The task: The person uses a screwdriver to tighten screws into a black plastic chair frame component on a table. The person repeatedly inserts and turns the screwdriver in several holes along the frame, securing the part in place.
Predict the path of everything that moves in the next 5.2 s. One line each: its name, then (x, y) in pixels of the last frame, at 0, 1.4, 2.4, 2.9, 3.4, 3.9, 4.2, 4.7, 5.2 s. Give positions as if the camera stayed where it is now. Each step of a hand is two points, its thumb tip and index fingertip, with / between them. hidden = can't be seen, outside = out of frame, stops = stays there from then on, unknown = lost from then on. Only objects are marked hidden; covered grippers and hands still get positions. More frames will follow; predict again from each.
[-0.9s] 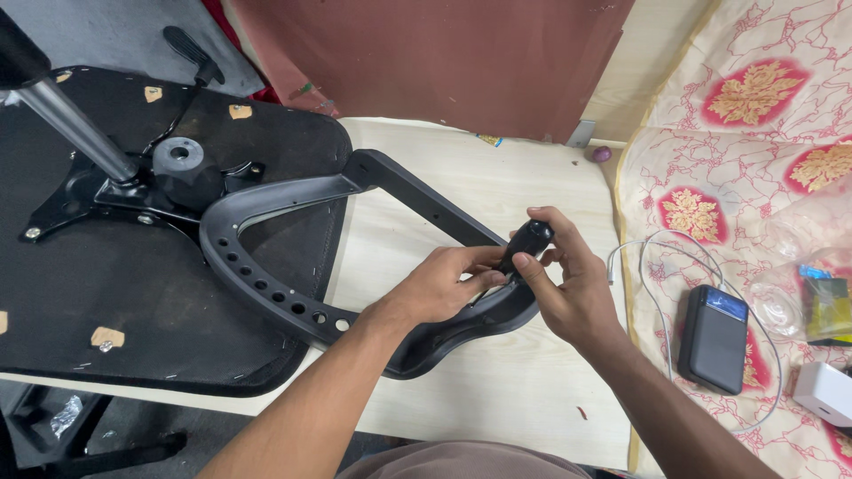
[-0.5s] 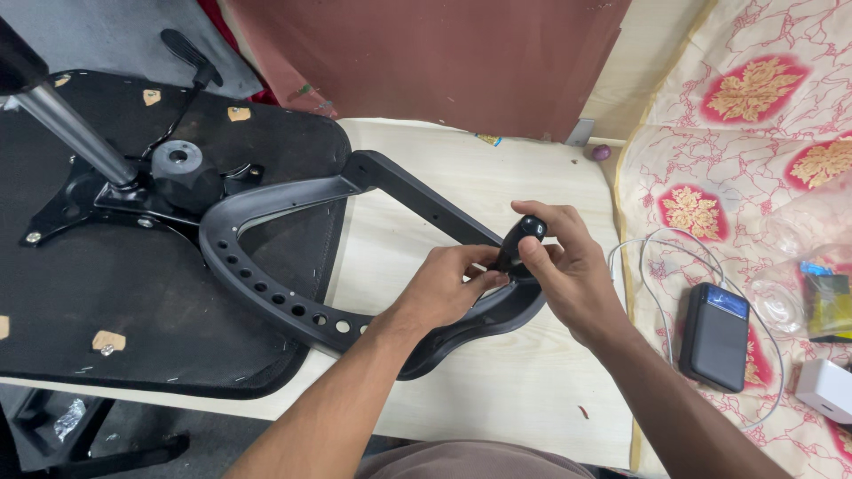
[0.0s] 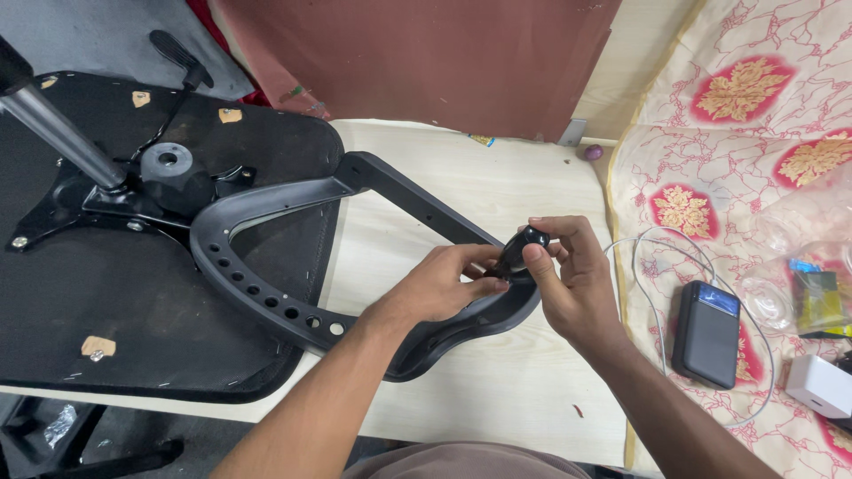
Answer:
black-handled screwdriver: (519, 253) (514, 259) (514, 256) (509, 255) (514, 253) (503, 256) stops
left hand: (509, 289)/(512, 268) (508, 298)/(502, 285) (504, 287)/(507, 269) (509, 292)/(499, 276) (497, 284)/(502, 270) (507, 295)/(485, 282) (506, 289)/(474, 280) (498, 288)/(496, 280) (506, 294)/(489, 286)
right hand: (530, 247)/(534, 226) (544, 242)/(522, 237) (545, 233)/(518, 236) (532, 239)/(509, 230) (546, 233)/(521, 232) (527, 238)/(513, 231) (501, 246)/(495, 230) (523, 235)/(494, 226) (515, 236)/(501, 226)

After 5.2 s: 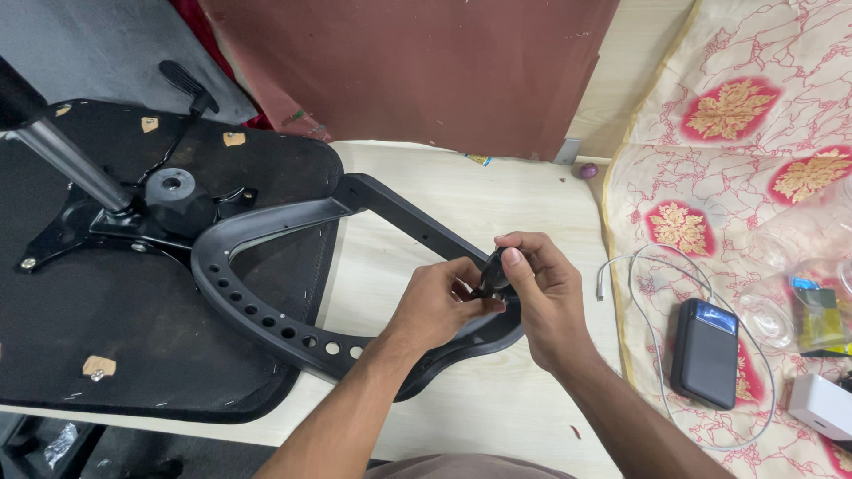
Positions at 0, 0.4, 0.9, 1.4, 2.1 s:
right hand: (509, 254)/(497, 245) (526, 249)/(496, 250) (509, 258)/(491, 242) (533, 250)/(508, 250) (518, 260)/(502, 248)

